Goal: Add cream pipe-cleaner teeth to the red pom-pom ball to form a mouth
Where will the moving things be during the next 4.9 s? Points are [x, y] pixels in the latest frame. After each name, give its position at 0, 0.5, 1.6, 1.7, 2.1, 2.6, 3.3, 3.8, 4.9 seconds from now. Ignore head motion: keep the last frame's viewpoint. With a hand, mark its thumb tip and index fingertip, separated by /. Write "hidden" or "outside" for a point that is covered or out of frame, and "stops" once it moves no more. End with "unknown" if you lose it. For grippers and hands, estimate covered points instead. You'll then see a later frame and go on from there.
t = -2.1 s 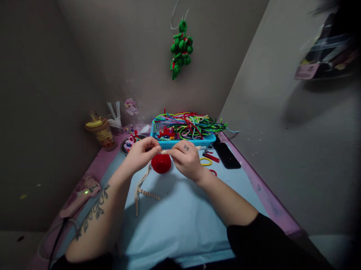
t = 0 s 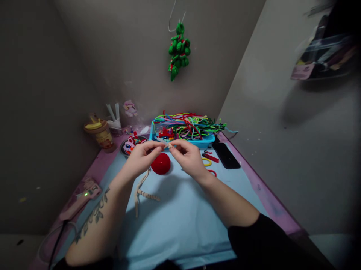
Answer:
coiled cream pipe cleaner: [170, 146] [172, 144] [171, 144] [171, 145] [171, 143] [168, 148] [157, 144] [153, 146] [150, 140]
thin translucent white stick: [166, 145] [167, 142] [167, 141] [167, 141] [166, 140] [166, 148] [153, 142] [148, 143] [145, 138]
left hand: [165, 149]/[167, 149] [166, 153]/[169, 147] [158, 149]/[166, 144] [160, 148]/[167, 144] [165, 146]/[163, 140] [165, 145]/[165, 149] [141, 132]/[140, 134] [136, 132]/[129, 128] [145, 133]/[142, 130]
right hand: [170, 148]/[168, 147] [176, 147]/[171, 147] [177, 149]/[169, 146] [177, 148]/[169, 145] [170, 148]/[168, 145] [169, 152]/[166, 152] [166, 155]/[165, 144] [165, 155]/[165, 160] [168, 151]/[168, 151]

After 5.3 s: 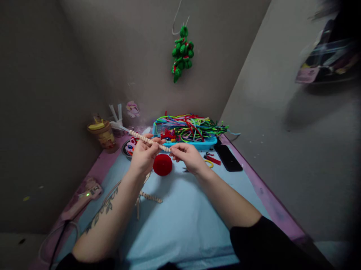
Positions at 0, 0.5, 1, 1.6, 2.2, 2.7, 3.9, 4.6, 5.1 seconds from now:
coiled cream pipe cleaner: [151, 141] [151, 141] [153, 139] [153, 143] [136, 144] [137, 149] [99, 136] [161, 142] [156, 137]
thin translucent white stick: [147, 140] [147, 139] [150, 137] [149, 141] [138, 146] [140, 151] [146, 159] hidden hidden
left hand: [161, 144]/[152, 137] [163, 144]/[156, 138] [161, 140]/[158, 136] [150, 135]/[154, 137] [142, 135]/[147, 142] [125, 132]/[134, 136] [108, 129]/[115, 133] [157, 148]/[155, 152] [150, 143]/[150, 143]
right hand: [169, 149]/[170, 152] [168, 153]/[169, 157] [171, 153]/[170, 157] [168, 154]/[169, 154] [160, 166]/[164, 166] [160, 168]/[162, 166] [161, 167]/[159, 167] [196, 150]/[193, 146] [174, 153]/[173, 137]

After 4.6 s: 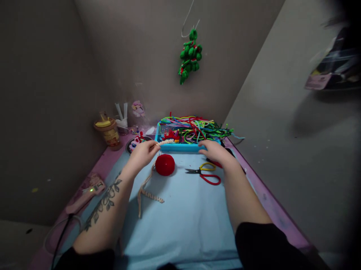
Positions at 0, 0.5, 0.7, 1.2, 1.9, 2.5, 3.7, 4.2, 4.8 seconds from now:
red pom-pom ball: [165, 165] [165, 165] [165, 164] [187, 142] [162, 173] [162, 173] [162, 173] [171, 167] [170, 167]
coiled cream pipe cleaner: [165, 142] [161, 136] [143, 130] [156, 158] [149, 162] [141, 162] [149, 177] [135, 160] [141, 156]
coiled cream pipe cleaner: [153, 197] [153, 197] [153, 197] [153, 197] [153, 197] [153, 197] [154, 193] [149, 185] [143, 175]
loosely twisted cream pipe cleaner: [142, 187] [142, 187] [142, 187] [142, 187] [140, 191] [143, 164] [148, 161] stops
left hand: [161, 147]/[160, 151] [155, 142]/[155, 142] [146, 140]/[143, 140] [157, 167]/[150, 162] [149, 170]/[146, 168] [138, 169]/[136, 166] [141, 189]/[143, 189] [137, 168]/[134, 166] [146, 161]/[149, 159]
right hand: [199, 151]/[196, 147] [178, 153]/[177, 137] [166, 174]/[163, 152] [186, 144]/[190, 130] [183, 158]/[183, 157] [191, 156]/[186, 157] [163, 184]/[156, 163] [192, 172]/[189, 163] [171, 173]/[170, 154]

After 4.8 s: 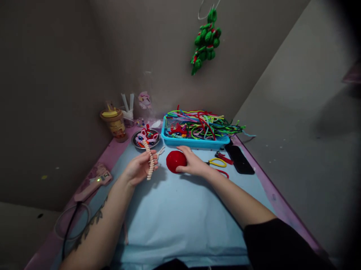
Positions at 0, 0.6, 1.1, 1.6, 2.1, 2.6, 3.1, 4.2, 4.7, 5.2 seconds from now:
coiled cream pipe cleaner: [148, 149] [161, 166] [163, 166] [164, 167] [166, 168] [167, 163] [167, 166] hidden [167, 164] [161, 163]
coiled cream pipe cleaner: [151, 169] [172, 164] [173, 165] [173, 169] [175, 167] [175, 163] stops
left hand: [154, 154]/[156, 152] [169, 166]/[169, 164] [169, 166]/[169, 162] [170, 168]/[171, 165] [171, 168]/[171, 166] [169, 164]/[167, 163] [171, 167]/[172, 165] [171, 167]/[171, 165] stops
right hand: [177, 168]/[176, 149] [175, 163]/[173, 162] [172, 167]/[169, 164] [172, 168]/[168, 166] [174, 168]/[169, 165] [178, 163]/[175, 163] [173, 167]/[171, 163] stops

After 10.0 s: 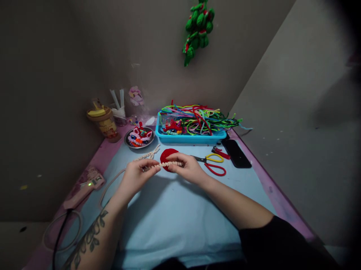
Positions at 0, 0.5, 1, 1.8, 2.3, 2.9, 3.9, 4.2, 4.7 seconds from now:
left hand: [160, 167]/[160, 166] [163, 169]/[165, 167] [163, 169]/[164, 168] [163, 170]/[164, 170] [160, 167]/[160, 165] [163, 170]/[165, 170] [165, 170]/[166, 170] [159, 167]/[159, 157] [154, 162]/[155, 158]
right hand: [168, 167]/[165, 161] [167, 168]/[167, 167] [168, 169]/[166, 165] [171, 166]/[168, 168] [169, 167]/[166, 160] [169, 167]/[167, 169] [167, 170]/[166, 171] [177, 157]/[176, 158] [176, 158]/[173, 147]

